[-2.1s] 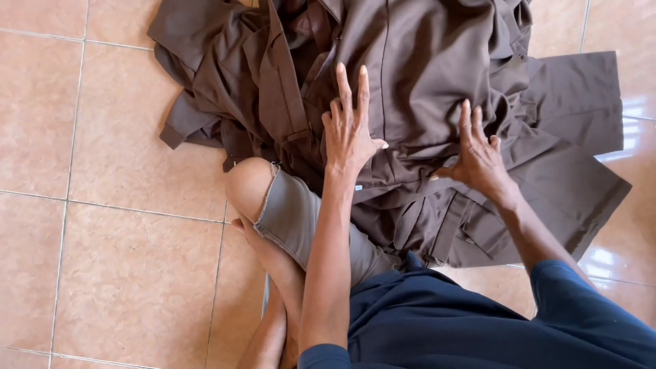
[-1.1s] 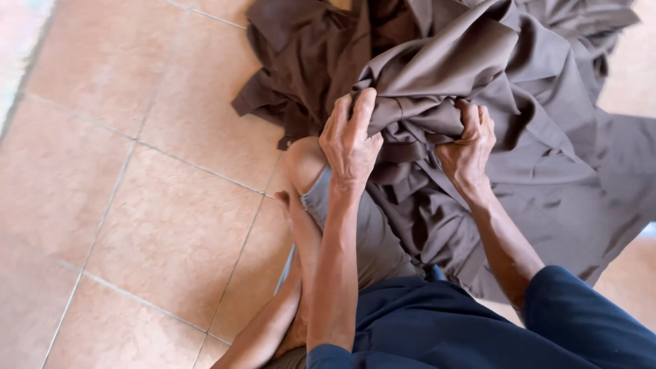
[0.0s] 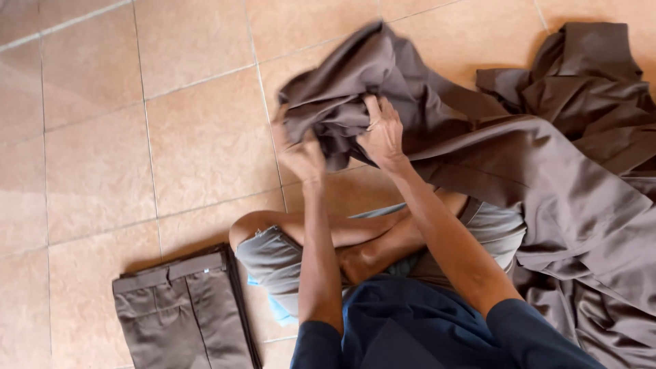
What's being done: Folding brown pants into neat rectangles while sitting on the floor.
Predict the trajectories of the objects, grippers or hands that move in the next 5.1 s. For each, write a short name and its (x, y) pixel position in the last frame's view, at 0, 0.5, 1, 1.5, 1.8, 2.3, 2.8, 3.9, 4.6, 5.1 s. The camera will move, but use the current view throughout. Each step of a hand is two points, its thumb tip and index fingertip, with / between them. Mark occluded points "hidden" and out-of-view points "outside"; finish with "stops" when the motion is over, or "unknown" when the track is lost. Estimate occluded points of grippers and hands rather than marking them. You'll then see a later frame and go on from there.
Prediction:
brown pants: (420, 118) (409, 129) (367, 128) (335, 134) (325, 139) (357, 121) (340, 110) (342, 119) (310, 132) (310, 143)
left hand: (310, 122)/(289, 101) (350, 179)/(325, 154) (324, 168)/(313, 167) (317, 176)/(307, 173) (304, 165)/(294, 142) (373, 183)/(326, 164) (264, 142)/(270, 122) (303, 178)/(302, 186) (325, 166)/(323, 150) (324, 177)/(318, 170)
right hand: (362, 128)/(364, 100) (452, 160)/(465, 150) (345, 137)/(357, 133) (354, 168)/(361, 125) (321, 150)/(303, 113) (400, 102)/(425, 89) (412, 107)/(414, 103) (411, 120)/(410, 105) (374, 185)/(370, 182) (398, 130)/(405, 130)

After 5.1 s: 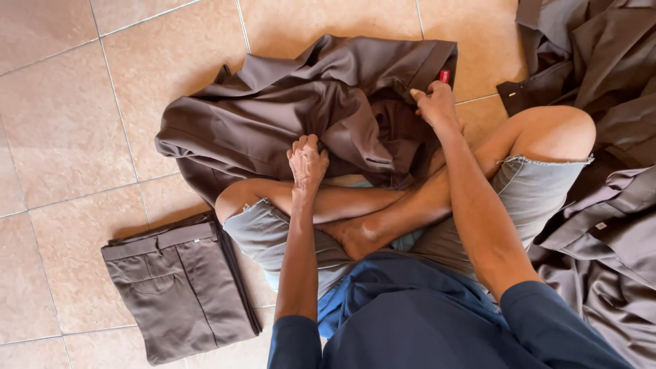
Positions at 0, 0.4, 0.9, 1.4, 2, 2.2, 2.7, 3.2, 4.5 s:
brown pants: (308, 113) (307, 120) (284, 82) (296, 108) (300, 113) (300, 113) (285, 123) (287, 125) (304, 118)
left hand: (325, 154)/(318, 146) (333, 195)/(323, 174) (254, 122)/(248, 87) (322, 138)/(314, 124) (342, 138)/(329, 124) (346, 138)/(326, 115) (366, 158)/(356, 134) (339, 144)/(335, 139) (382, 134)/(379, 121)
right hand: (416, 94)/(424, 93) (432, 73)/(433, 80) outside (397, 119)/(403, 116) (406, 104)/(408, 99) (402, 119)/(402, 102) (374, 151)/(362, 151) (362, 140)/(364, 117) (423, 132)/(458, 111)

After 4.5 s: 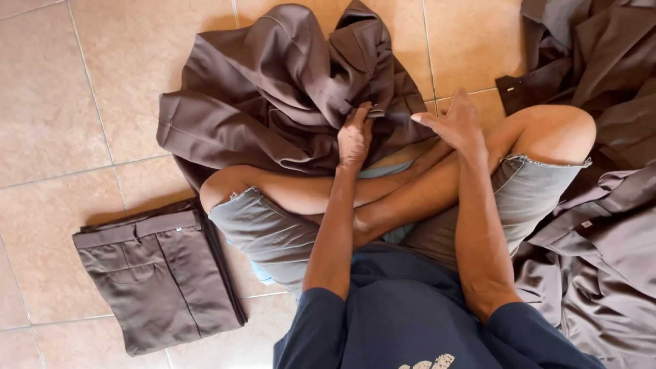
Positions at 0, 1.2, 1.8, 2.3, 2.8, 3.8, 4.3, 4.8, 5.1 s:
brown pants: (292, 97) (254, 139) (248, 133) (289, 118) (412, 40) (361, 66) (377, 59) (391, 61) (394, 59)
left hand: (373, 118)/(371, 105) (329, 132)/(337, 114) (347, 115)/(332, 106) (419, 102)/(406, 88) (245, 95)/(243, 93) (205, 152)/(205, 143) (203, 146)/(204, 141) (209, 145)/(204, 151) (227, 124)/(235, 133)
right hand: (416, 119)/(451, 99) (368, 148)/(366, 124) (360, 193)/(353, 179) (331, 129)/(317, 118) (407, 97)/(425, 89) (461, 64)/(450, 44) (444, 68)/(437, 33) (433, 89)/(446, 79) (415, 83)/(430, 58)

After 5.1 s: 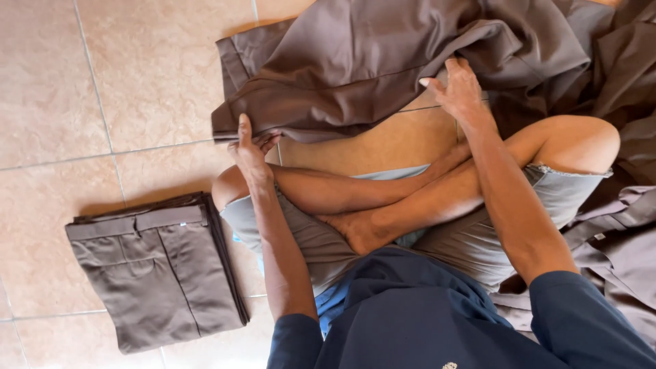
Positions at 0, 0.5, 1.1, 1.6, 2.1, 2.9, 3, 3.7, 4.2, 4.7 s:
brown pants: (410, 56) (399, 55) (398, 79) (354, 50) (362, 46) (310, 79) (315, 80) (278, 86) (284, 81) (274, 82)
left hand: (239, 116)/(245, 126) (233, 111)/(259, 114) (205, 98)/(219, 113) (145, 118)/(136, 98) (352, 116)/(340, 84) (251, 124)/(247, 117) (260, 130)/(249, 115) (390, 122)/(344, 72) (268, 106)/(222, 122) (304, 114)/(263, 93)
right hand: (428, 82)/(444, 57) (345, 125)/(347, 110) (456, 86)/(451, 68) (518, 68)/(525, 41) (380, 121)/(377, 105) (447, 67)/(485, 48) (445, 71)/(484, 52) (382, 89)/(386, 76) (421, 111)/(443, 73) (436, 89)/(450, 81)

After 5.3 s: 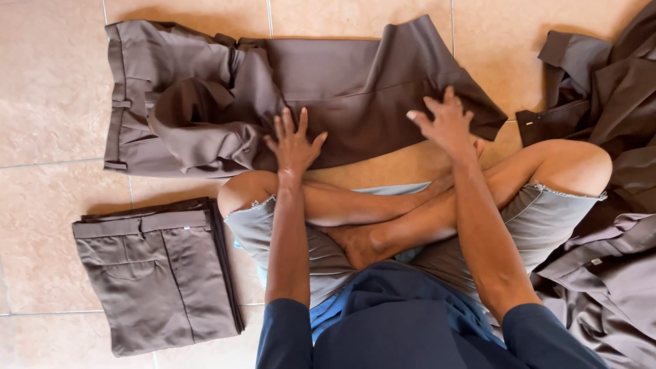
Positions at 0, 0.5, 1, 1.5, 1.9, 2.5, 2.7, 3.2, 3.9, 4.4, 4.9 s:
brown pants: (292, 103) (278, 100) (259, 106) (259, 103) (261, 105) (262, 104) (263, 109) (268, 112) (270, 108) (262, 107) (278, 107)
left hand: (322, 131)/(299, 102) (321, 134)/(297, 107) (315, 127)/(287, 107) (316, 132)/(294, 110) (318, 132)/(283, 107) (313, 138)/(276, 110) (314, 141)/(277, 112) (224, 129)/(214, 123) (169, 92)/(171, 95) (401, 148)/(397, 130) (336, 152)/(355, 156)
right hand: (419, 112)/(431, 96) (443, 101)/(453, 94) (423, 103)/(438, 101) (405, 108)/(425, 83) (429, 111)/(442, 109) (400, 117)/(412, 92) (385, 127)/(399, 94) (376, 139)/(386, 105) (376, 138)/(385, 107) (429, 88)/(402, 98) (455, 72)/(467, 61)

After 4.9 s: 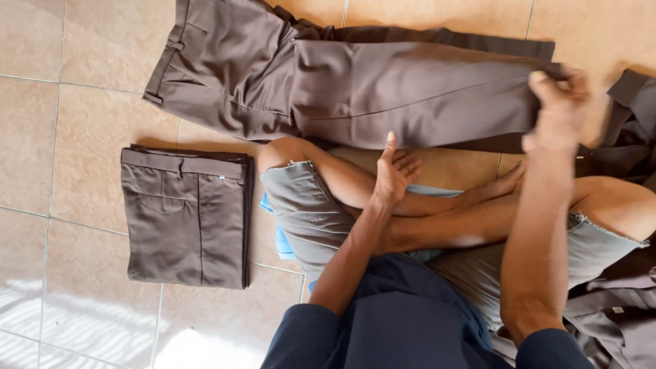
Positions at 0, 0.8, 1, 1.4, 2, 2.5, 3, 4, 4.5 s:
brown pants: (343, 82) (375, 39) (347, 68) (352, 68) (350, 74) (353, 76) (363, 73) (354, 76) (364, 67)
left hand: (390, 139)/(405, 148) (321, 69)/(329, 66) (353, 105)/(344, 114) (355, 115)/(356, 120) (363, 111)/(363, 118) (363, 133)/(358, 124) (374, 127)/(374, 117) (393, 114)/(370, 82) (400, 113)/(375, 80)
right hand: (540, 79)/(556, 69) (610, 37)/(629, 39) (519, 97)/(527, 94) (536, 91)/(537, 94) (542, 92)/(548, 92) (544, 89)/(551, 91) (554, 88)/(559, 97) (543, 94)/(561, 83) (558, 78)/(587, 51)

